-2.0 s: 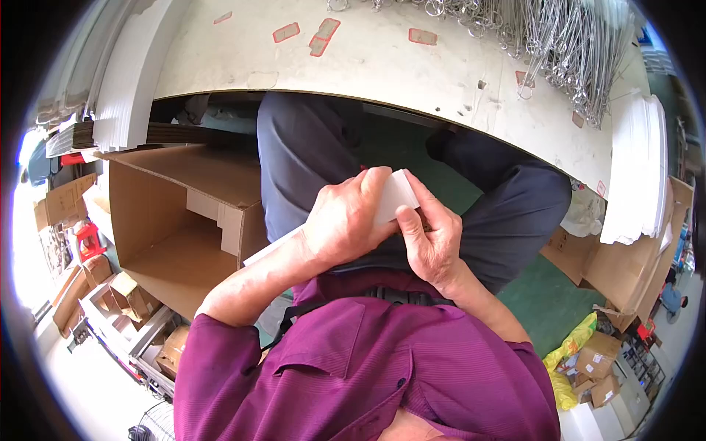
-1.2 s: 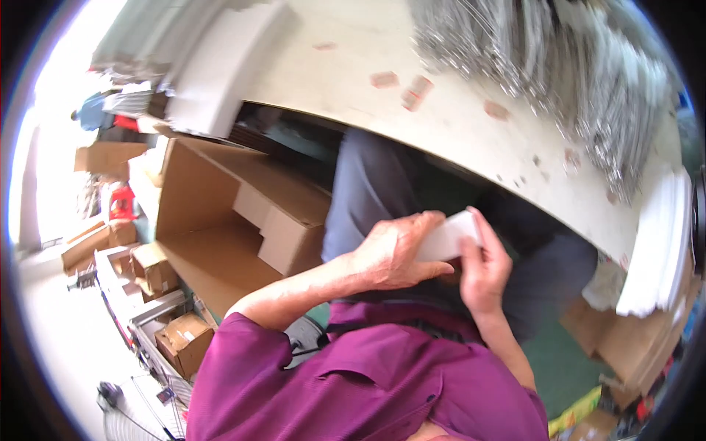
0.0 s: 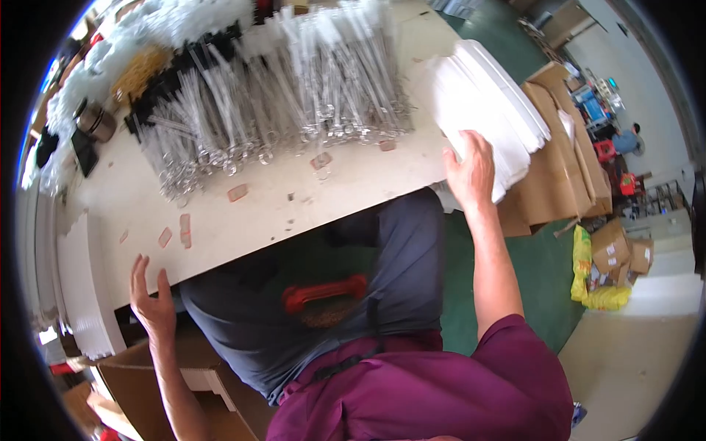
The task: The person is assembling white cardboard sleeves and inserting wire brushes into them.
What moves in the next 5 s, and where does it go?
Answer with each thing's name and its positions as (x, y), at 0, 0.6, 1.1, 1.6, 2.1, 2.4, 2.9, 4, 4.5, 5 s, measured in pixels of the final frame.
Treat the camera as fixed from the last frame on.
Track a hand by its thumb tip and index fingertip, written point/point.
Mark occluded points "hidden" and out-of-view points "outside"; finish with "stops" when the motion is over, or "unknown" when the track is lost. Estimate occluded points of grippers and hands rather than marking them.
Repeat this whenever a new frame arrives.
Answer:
white cardboard sleeve: (463, 116) (467, 119) (295, 196) (255, 256) (253, 268) (249, 269) (253, 266) (262, 248) (243, 234) (253, 236)
left hand: (156, 274)/(143, 257) (170, 263)/(163, 255) (304, 269)/(293, 215) (290, 259)/(286, 211) (291, 266)/(280, 221) (292, 267)/(282, 223) (297, 269)/(290, 228) (272, 269)/(254, 226) (254, 252)/(229, 215) (228, 274)/(190, 232)
right hand: (449, 148)/(463, 133) (488, 172)/(503, 149) (383, 231)/(372, 182) (340, 239)/(331, 199) (329, 242)/(337, 215) (338, 238)/(333, 226) (350, 230)/(340, 240) (311, 245)/(295, 208) (286, 239)/(271, 203) (303, 245)/(295, 199)

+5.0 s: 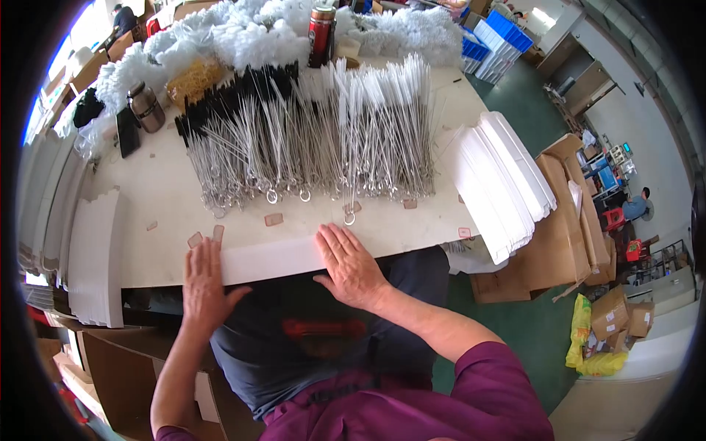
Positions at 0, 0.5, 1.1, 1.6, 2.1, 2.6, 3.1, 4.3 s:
white cardboard sleeve: (276, 259) (272, 264) (294, 298) (295, 320) (291, 345) (294, 345) (295, 348) (291, 343)
left hand: (242, 289)/(216, 241) (292, 286)/(276, 242) (310, 316)/(294, 281) (315, 328)/(299, 287) (317, 329)/(312, 294) (320, 333)/(307, 296) (321, 338)/(310, 305) (318, 336)/(304, 303)
right hand: (319, 278)/(320, 235) (337, 267)/(324, 244) (339, 290)/(342, 265) (327, 306)/(325, 290) (322, 318)/(320, 311) (325, 312)/(320, 305) (324, 310)/(326, 315) (314, 330)/(312, 303)

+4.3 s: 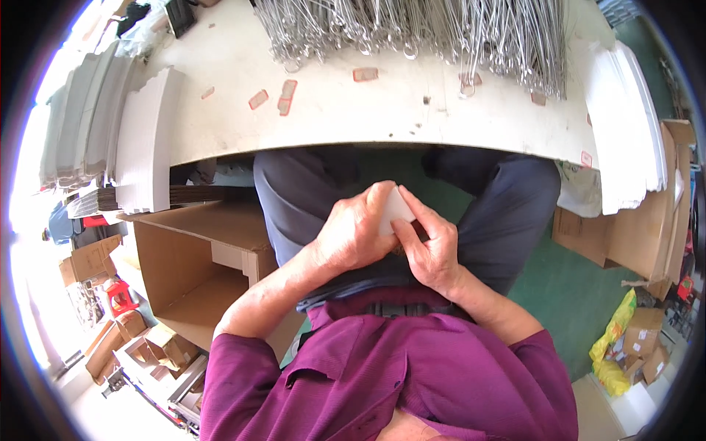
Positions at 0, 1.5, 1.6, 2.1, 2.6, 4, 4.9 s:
white cardboard sleeve: (364, 234) (301, 113) stops
bunch of wire brushes: hidden hidden hidden (292, 15) (279, 1) (544, 77) (539, 106)
left hand: (397, 230)/(390, 186) (323, 60)/(317, 54) (287, 44)/(284, 43) (302, 27)/(296, 28) (298, 14)/(292, 18) (451, 195)/(467, 181) (472, 101)/(466, 97)
right hand: (395, 222)/(400, 189) (480, 93)/(483, 98) (478, 91)/(484, 98) (486, 90)/(490, 96) (323, 48)/(313, 30) (553, 75)/(518, 57) (540, 103)/(521, 103)

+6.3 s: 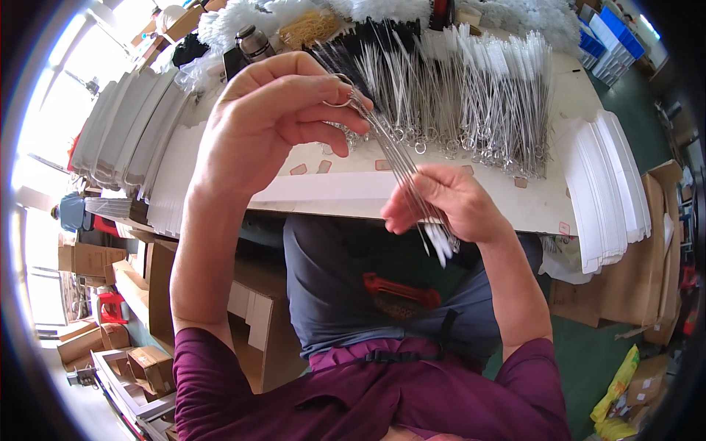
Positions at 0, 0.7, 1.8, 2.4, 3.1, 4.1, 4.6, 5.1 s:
white cardboard sleeve: (325, 189) (325, 189) (330, 202) (277, 171) (289, 190) (326, 211) (328, 241) (330, 277)
bunch of wire brushes: (403, 171) (414, 215) (473, 234) (445, 242) (415, 257) (411, 250) (436, 257) (420, 262)
left hand: (315, 74)/(326, 95) (356, 154)/(358, 158) (352, 223)/(345, 184) (253, 128)/(267, 127) (256, 155)/(273, 151) (291, 182)/(311, 176) (366, 286)/(370, 241) (369, 289)/(377, 251)
right hand: (418, 173)/(397, 196) (433, 237)/(414, 248) (480, 245)/(481, 262) (466, 264)/(459, 246) (439, 274)/(433, 257) (389, 264)/(407, 225) (393, 270)/(401, 232) (384, 282)/(395, 242)

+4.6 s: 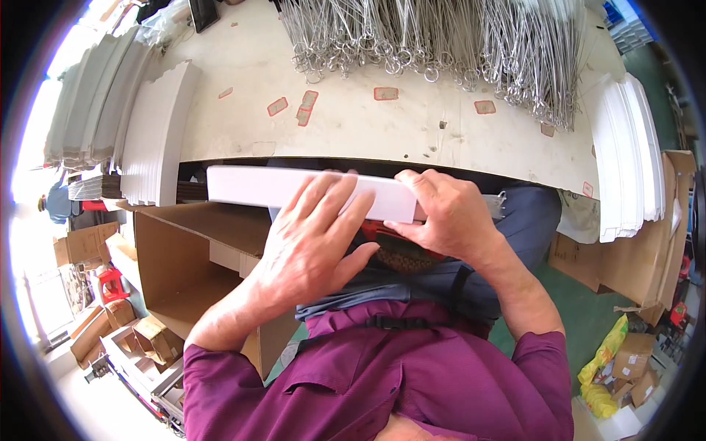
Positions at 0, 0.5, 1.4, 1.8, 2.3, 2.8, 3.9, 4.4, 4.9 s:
white cardboard sleeve: (314, 192) (318, 235) (341, 243) (351, 244) (346, 249) (345, 250) (357, 249) stops
bunch of wire brushes: (447, 207) (430, 214) (404, 216) (401, 214) (404, 213) (404, 215) hidden hidden hidden
left hand: (365, 244)/(368, 190) (367, 244)/(376, 198) (382, 243)/(384, 202) (383, 245)/(382, 204) (386, 243)/(382, 202) (386, 247)/(384, 205) (391, 249)/(398, 203) (393, 248)/(398, 208) (396, 248)/(393, 210)
right hand: (395, 221)/(405, 175) (386, 239)/(399, 189) (409, 205)/(405, 190) (398, 214)/(401, 172) (409, 221)/(408, 207) (409, 222)/(410, 208) (423, 224)/(411, 208) (414, 227)/(409, 213) (404, 221)/(403, 220)

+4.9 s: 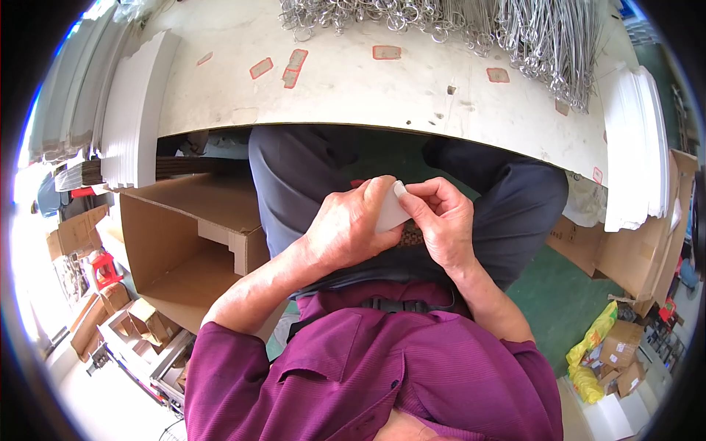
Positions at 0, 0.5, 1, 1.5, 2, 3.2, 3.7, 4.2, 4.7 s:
white cardboard sleeve: (353, 227) (353, 227) (356, 224) (352, 221) (187, 114) hidden hidden hidden hidden
white cardboard sleeve: hidden hidden hidden hidden hidden (615, 131) (575, 78) (384, 120) (359, 128)
left hand: (395, 224)/(393, 182) (394, 228)/(392, 183) (393, 225)/(384, 177) (394, 224)/(382, 175) (193, 127)/(185, 114) (286, 100)/(288, 76) (356, 138)/(369, 102) (431, 161)/(459, 106) (401, 150)/(423, 101)
right hand: (404, 195)/(403, 194) (412, 191)/(412, 198) (396, 213)/(402, 180) (394, 210)/(397, 174) (443, 125)/(441, 116) (602, 197)/(624, 185) (591, 187)/(626, 162) (473, 174)/(477, 118) (456, 164)/(485, 134)

